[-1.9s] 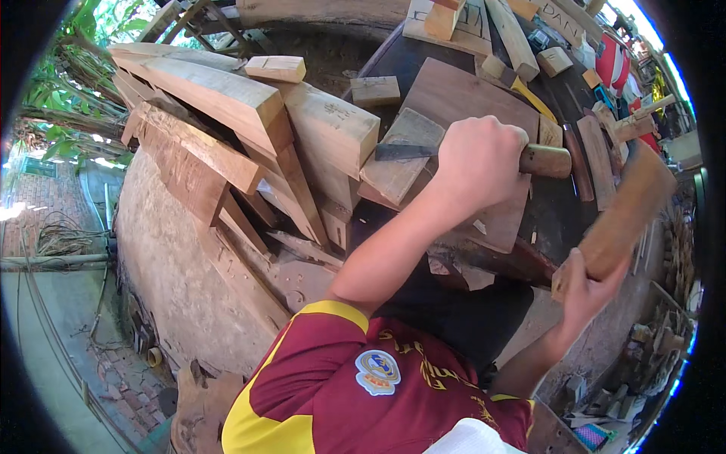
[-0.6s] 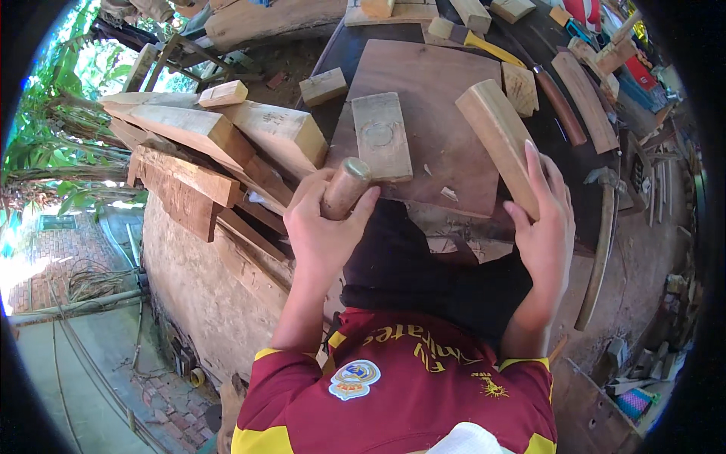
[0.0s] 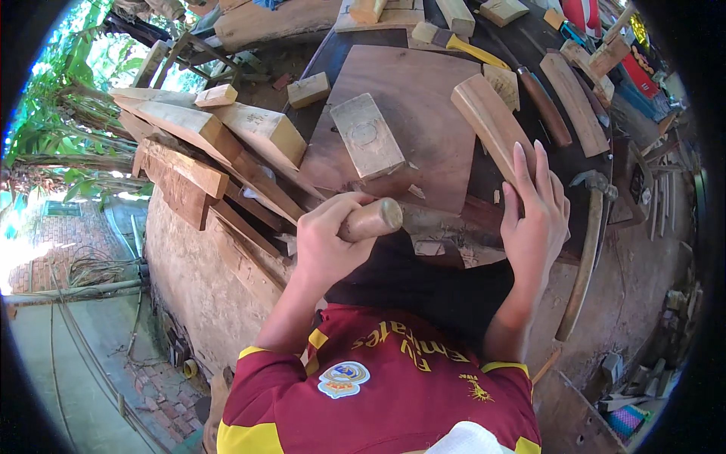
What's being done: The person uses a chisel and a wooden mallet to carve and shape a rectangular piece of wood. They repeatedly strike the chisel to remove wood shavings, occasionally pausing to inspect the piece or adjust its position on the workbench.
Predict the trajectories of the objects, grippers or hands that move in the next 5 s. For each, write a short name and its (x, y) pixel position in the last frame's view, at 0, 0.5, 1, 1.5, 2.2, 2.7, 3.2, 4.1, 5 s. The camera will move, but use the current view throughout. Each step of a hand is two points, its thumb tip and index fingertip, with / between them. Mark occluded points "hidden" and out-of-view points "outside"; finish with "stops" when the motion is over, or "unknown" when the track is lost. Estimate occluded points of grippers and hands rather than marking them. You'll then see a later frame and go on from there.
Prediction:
wood-handled chisel with metal end ring: (358, 224) (393, 291) (340, 271) (424, 146) (402, 100) (387, 83) (288, 63) (146, 197) (200, 252)
pale wood block with carved circle: (368, 137) (382, 140) (351, 146) (352, 150) (349, 149) (314, 146) (311, 155) (311, 155) (331, 156)
left hand: (374, 224)/(367, 205) (429, 291)/(401, 282) (374, 276)/(349, 264) (452, 163)/(444, 138) (423, 103)/(414, 85) (400, 88)/(386, 76) (325, 71)/(307, 84) (181, 157)/(173, 173) (250, 223)/(230, 232)
right hand: (511, 187)/(519, 144) (386, 186)/(396, 137) (350, 189)/(350, 142) (354, 197)/(355, 153) (377, 200)/(384, 164) (372, 192)/(375, 169) (521, 194)/(552, 150) (398, 186)/(426, 140) (364, 186)/(363, 171)

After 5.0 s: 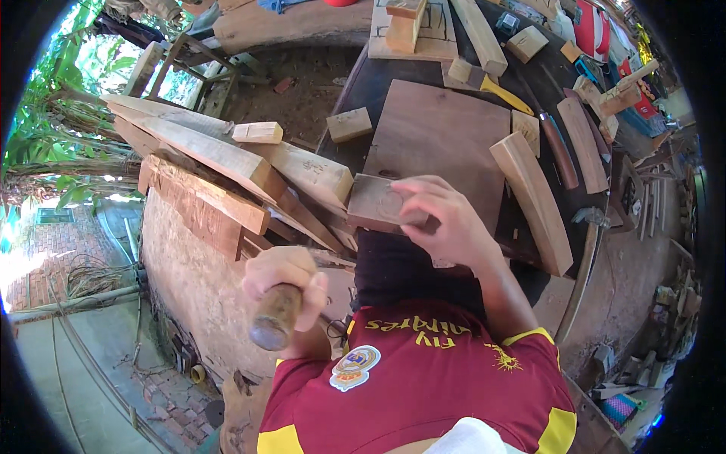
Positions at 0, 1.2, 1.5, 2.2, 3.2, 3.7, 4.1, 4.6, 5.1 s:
wood-handled chisel with metal end ring: (279, 306) (486, 252) (487, 254) (478, 220) (473, 188) (483, 184) (491, 196) (487, 206) (489, 202)
long wooden block mallet: (537, 201) (529, 186) (528, 186) (533, 176) (675, 299) (648, 200) (666, 284) (663, 341) (592, 214)
left hand: (327, 276)/(308, 285) (488, 259)/(484, 237) (490, 257)/(486, 238) (478, 231)/(467, 213) (488, 200)/(466, 188) (498, 188)/(479, 179) (495, 207)/(485, 194) (491, 220)/(483, 205) (495, 218)/(484, 204)
right hand: (409, 226)/(411, 215) (535, 228)/(556, 186) (535, 229)/(556, 186) (538, 236)/(563, 202) (654, 284)/(684, 300) (601, 262)/(647, 241) (637, 270)/(669, 279) (648, 311)/(678, 341) (578, 269)/(623, 266)

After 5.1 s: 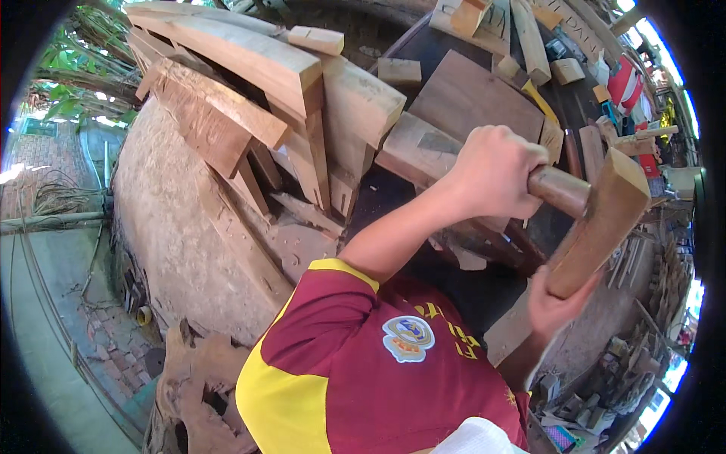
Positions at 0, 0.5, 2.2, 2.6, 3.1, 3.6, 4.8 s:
wood-handled chisel with metal end ring: (524, 178) (521, 179) (528, 163) (530, 163) (528, 167) stops
long wooden block mallet: (599, 224) (625, 240) (632, 285) (637, 291) (637, 289) (659, 314) (599, 219)
left hand: (525, 195)/(520, 178) (521, 192)/(517, 176) (534, 174)/(524, 160) (537, 172)/(525, 158) (532, 184)/(522, 166) (526, 185)/(519, 169) (527, 180)/(520, 163)
right hand: (577, 270)/(620, 274) (574, 273)/(618, 270) (592, 278)/(634, 290) (601, 281)/(641, 294) (597, 280)/(642, 295) (637, 286)/(674, 315) (570, 270)/(615, 276)

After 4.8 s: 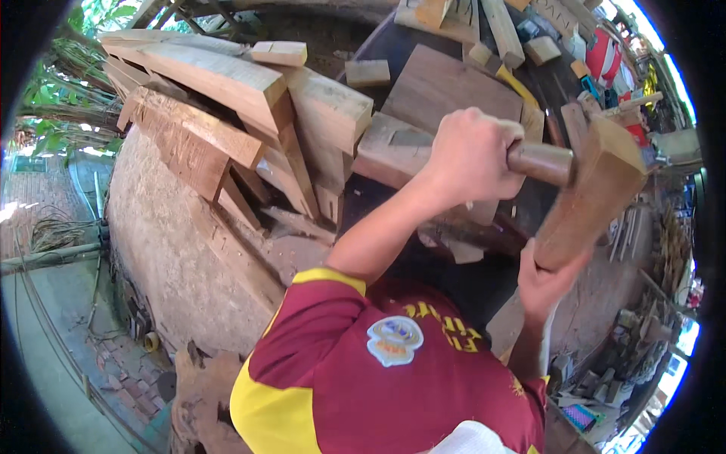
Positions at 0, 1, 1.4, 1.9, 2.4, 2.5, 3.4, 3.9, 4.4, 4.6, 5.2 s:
wood-handled chisel with metal end ring: (505, 155) (490, 150) (509, 162) (506, 161) (330, 162) (314, 183) (453, 282) (586, 242) (567, 146) (550, 123) (528, 106)
long wooden block mallet: (590, 195) (623, 261) (631, 262) (635, 264) (535, 200) (524, 190) (515, 150) stops
pale wood block with carved circle: (395, 150) (395, 150) (395, 150) (395, 150) (395, 150) (395, 150) (395, 150) (397, 139) (433, 159) stops
left hand: (508, 166)/(499, 150) (499, 163)/(491, 146) (511, 173)/(505, 156) (512, 169)/(501, 150) (369, 150)/(354, 148) (354, 161)/(343, 173) (446, 289)/(464, 273) (423, 178)/(417, 144) (452, 198)/(463, 170) (452, 202)/(465, 170) (450, 221)/(463, 177)
right hand: (565, 250)/(613, 251) (586, 255)/(629, 265) (587, 255)/(630, 262) (588, 258)/(631, 263) (533, 256)/(565, 213) (531, 249)/(555, 200) (473, 303)/(485, 274) (582, 269)/(584, 259) (565, 159)/(567, 152) (550, 137)/(551, 126) (548, 144)/(554, 137)

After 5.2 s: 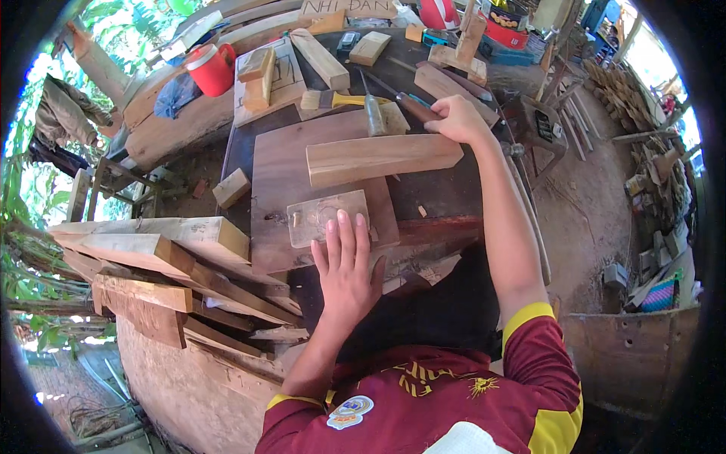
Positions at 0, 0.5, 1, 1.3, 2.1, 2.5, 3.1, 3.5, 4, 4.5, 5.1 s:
pale wood block with carved circle: (328, 219) (330, 225) (327, 228) (322, 226) (335, 217) (328, 206) (370, 67) (391, 74) stops
folding hand saw with black handle: hidden (484, 97) (474, 93) (478, 84) (452, 195) (505, 158) (510, 141) (517, 138) (512, 142) (513, 134) (448, 173)
brown rough-sawn wood block: (256, 64) (256, 64) (256, 64) (256, 64) (256, 64) (256, 64) (256, 64) (258, 64) (238, 76) (291, 158) (314, 225)
left hand: (381, 261)/(356, 218) (383, 266)/(361, 225) (382, 268)/(357, 228) (379, 267)/(353, 225) (332, 239)/(323, 199) (327, 233)/(331, 180) (374, 69)/(355, 56) (309, 59)/(280, 48) (235, 81)/(220, 70) (276, 203)/(258, 136) (282, 225)/(282, 233)
right hand: (429, 122)/(432, 111) (492, 96)/(492, 93) (495, 111)/(489, 107) (505, 98)/(503, 85) (468, 274)/(457, 274) (499, 234)/(490, 235) (499, 204)/(489, 206) (504, 208)/(493, 210) (503, 204)/(493, 207) (503, 202)/(491, 203) (465, 236)/(460, 244)

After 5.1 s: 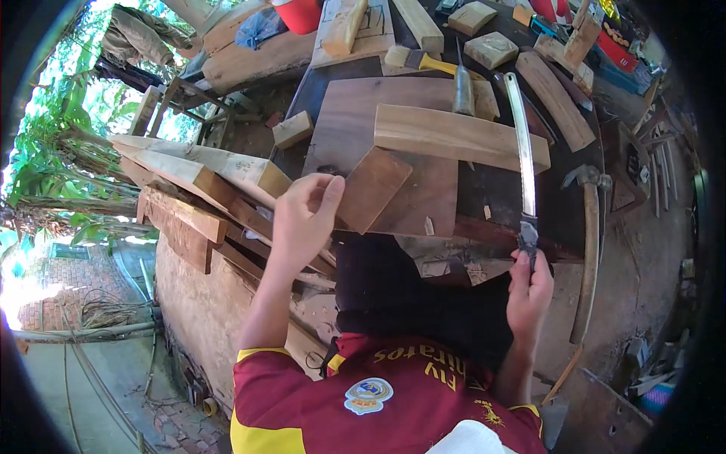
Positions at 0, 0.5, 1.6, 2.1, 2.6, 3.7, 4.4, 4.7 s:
folding hand saw with black handle: (528, 179) (474, 183) (486, 194) (452, 211) (421, 170) (567, 93) (547, 71) (547, 71)
brown rough-sawn wood block: (370, 190) (373, 183) (377, 181) (377, 178) (381, 177) (403, 197) (402, 196) (414, 207)
left hand: (335, 181)/(335, 188) (366, 213)/(346, 163) (357, 178)/(347, 161) (379, 206)/(353, 168) (384, 205)/(358, 170) (415, 241)/(418, 208) (414, 240)/(413, 204) (405, 236)/(424, 196)
right hand: (522, 255)/(514, 260) (514, 252)/(515, 260) (499, 262)/(496, 266) (483, 299)/(482, 294) (452, 253)/(462, 254) (572, 114)/(574, 126) (560, 106)/(584, 78) (561, 183)/(588, 153)

